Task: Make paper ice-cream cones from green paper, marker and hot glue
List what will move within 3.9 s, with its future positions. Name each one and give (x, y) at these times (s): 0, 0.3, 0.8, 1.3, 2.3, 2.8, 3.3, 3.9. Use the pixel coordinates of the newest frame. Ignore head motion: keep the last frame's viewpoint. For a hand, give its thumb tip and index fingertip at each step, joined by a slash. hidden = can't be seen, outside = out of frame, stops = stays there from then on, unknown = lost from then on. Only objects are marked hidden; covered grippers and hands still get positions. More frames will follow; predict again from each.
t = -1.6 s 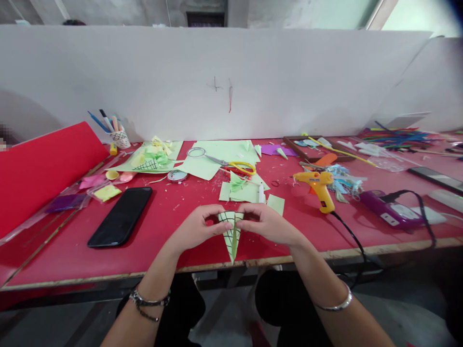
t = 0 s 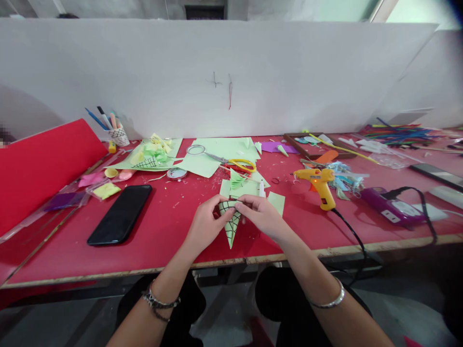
green grid-patterned paper cone: (231, 221) (232, 221) (233, 200) (228, 192) (231, 202) (236, 203) (227, 200) (227, 208)
yellow hot glue gun: (320, 181) (320, 181) (320, 181) (320, 181) (320, 181) (319, 176) (311, 161) (255, 184)
left hand: (236, 208)/(232, 207) (235, 208)/(231, 204) (239, 210)/(226, 186) (221, 196)/(217, 180) (226, 199)/(218, 216) (231, 202)/(218, 222) (224, 196)/(216, 218) (222, 198)/(211, 219)
right hand: (235, 204)/(236, 211) (234, 203)/(235, 209) (243, 193)/(242, 201) (242, 206)/(239, 205) (297, 189)/(300, 196) (315, 191)/(320, 188) (282, 183)/(298, 185) (250, 200)/(268, 203)

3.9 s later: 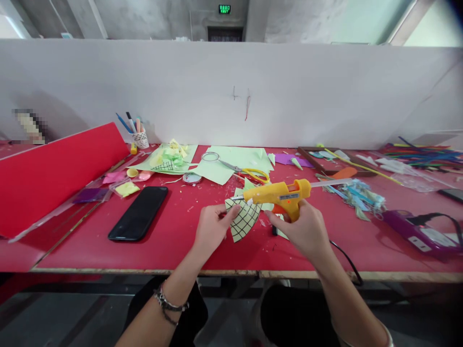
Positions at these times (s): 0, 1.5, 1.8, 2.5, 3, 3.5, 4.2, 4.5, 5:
yellow hot glue gun: (283, 196) (285, 193) (282, 194) (290, 190) (293, 189) (295, 188) (297, 187) (303, 186) (321, 190)
right hand: (267, 211)/(285, 215) (282, 210)/(288, 210) (279, 211)/(287, 212) (287, 207)/(292, 207) (289, 205)/(295, 206) (291, 205)/(295, 204) (295, 204)/(300, 205) (298, 201)/(303, 200) (317, 205)/(324, 205)

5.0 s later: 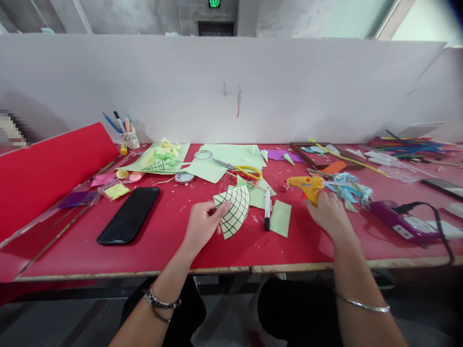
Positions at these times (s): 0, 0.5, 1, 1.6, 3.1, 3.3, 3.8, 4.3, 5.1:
green grid-patterned paper cone: (234, 209) (237, 203) (249, 196) (253, 226) (251, 239) (259, 242) (250, 250) (245, 238) (243, 232)
left hand: (230, 204)/(220, 223) (233, 200)/(226, 220) (243, 208)/(245, 202) (237, 210)/(240, 207) (239, 217)/(242, 201) (241, 224)/(247, 217) (230, 215)/(231, 228) (238, 210)/(237, 212) (242, 206)/(239, 199)
right hand: (308, 199)/(314, 199) (279, 197)/(273, 192) (264, 197)/(261, 203) (266, 200)/(264, 212) (251, 213)/(254, 219) (264, 206)/(265, 218) (266, 215)/(264, 231) (253, 216)/(265, 231) (252, 214)/(261, 226)

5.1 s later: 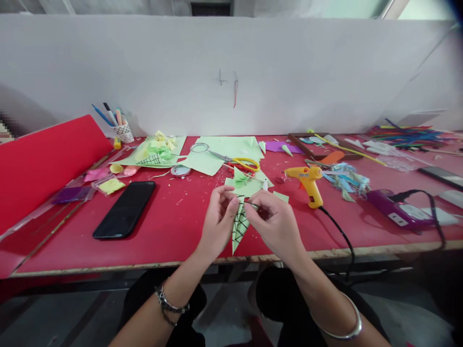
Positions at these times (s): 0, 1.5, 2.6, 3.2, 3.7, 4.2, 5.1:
green grid-patterned paper cone: (239, 223) (242, 222) (245, 207) (238, 193) (228, 191) (223, 192) (243, 209)
left hand: (238, 198)/(235, 191) (242, 203)/(234, 186) (193, 180)/(204, 203) (235, 200)/(239, 195) (224, 192)/(234, 195) (213, 185)/(222, 178) (240, 200)/(245, 189)
right hand: (248, 205)/(257, 217) (248, 200)/(253, 213) (254, 194)/(255, 203) (252, 189)/(247, 193) (242, 194)/(239, 196) (258, 184)/(250, 187) (245, 193)/(239, 187)

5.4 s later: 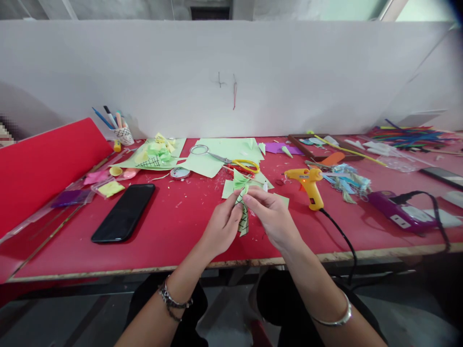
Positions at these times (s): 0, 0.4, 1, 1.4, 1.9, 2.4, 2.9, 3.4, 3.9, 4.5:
green grid-patterned paper cone: (242, 214) (241, 211) (245, 214) (245, 211) (244, 206) (244, 203) (243, 201) stops
left hand: (241, 205)/(247, 192) (251, 212)/(254, 192) (251, 213)/(256, 194) (250, 215)/(256, 210) (245, 215)/(253, 209) (248, 206)/(248, 212) (245, 203)/(248, 211) (246, 204)/(251, 207) (246, 205)/(247, 207) (240, 207)/(238, 206)
right hand: (244, 197)/(237, 192) (245, 196)/(239, 197) (249, 194)/(244, 199) (254, 193)/(247, 196) (251, 193)/(246, 196) (250, 194)/(247, 196) (245, 200)/(244, 198) (248, 197)/(244, 199) (251, 194)/(243, 197) (250, 193)/(242, 194)

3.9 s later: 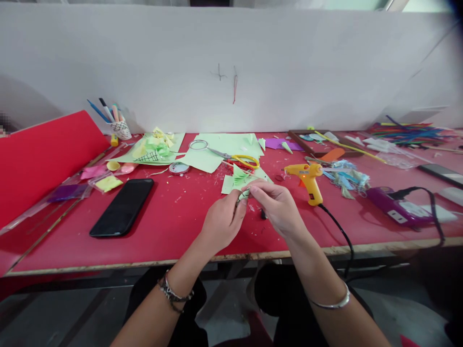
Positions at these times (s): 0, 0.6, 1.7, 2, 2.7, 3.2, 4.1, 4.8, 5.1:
left hand: (246, 200)/(247, 202) (240, 202)/(237, 201) (250, 202)/(252, 203) (250, 208)/(253, 199) (239, 195)/(236, 187) (244, 198)/(234, 179) (240, 195)/(241, 187) (244, 199)/(245, 194) (243, 198)/(243, 190)
right hand: (251, 189)/(243, 191) (250, 187)/(241, 188) (248, 191)/(246, 192) (257, 184)/(256, 185) (268, 187)/(259, 173) (250, 201)/(243, 189) (245, 198)/(235, 184) (246, 203)/(236, 191) (246, 204)/(236, 192)

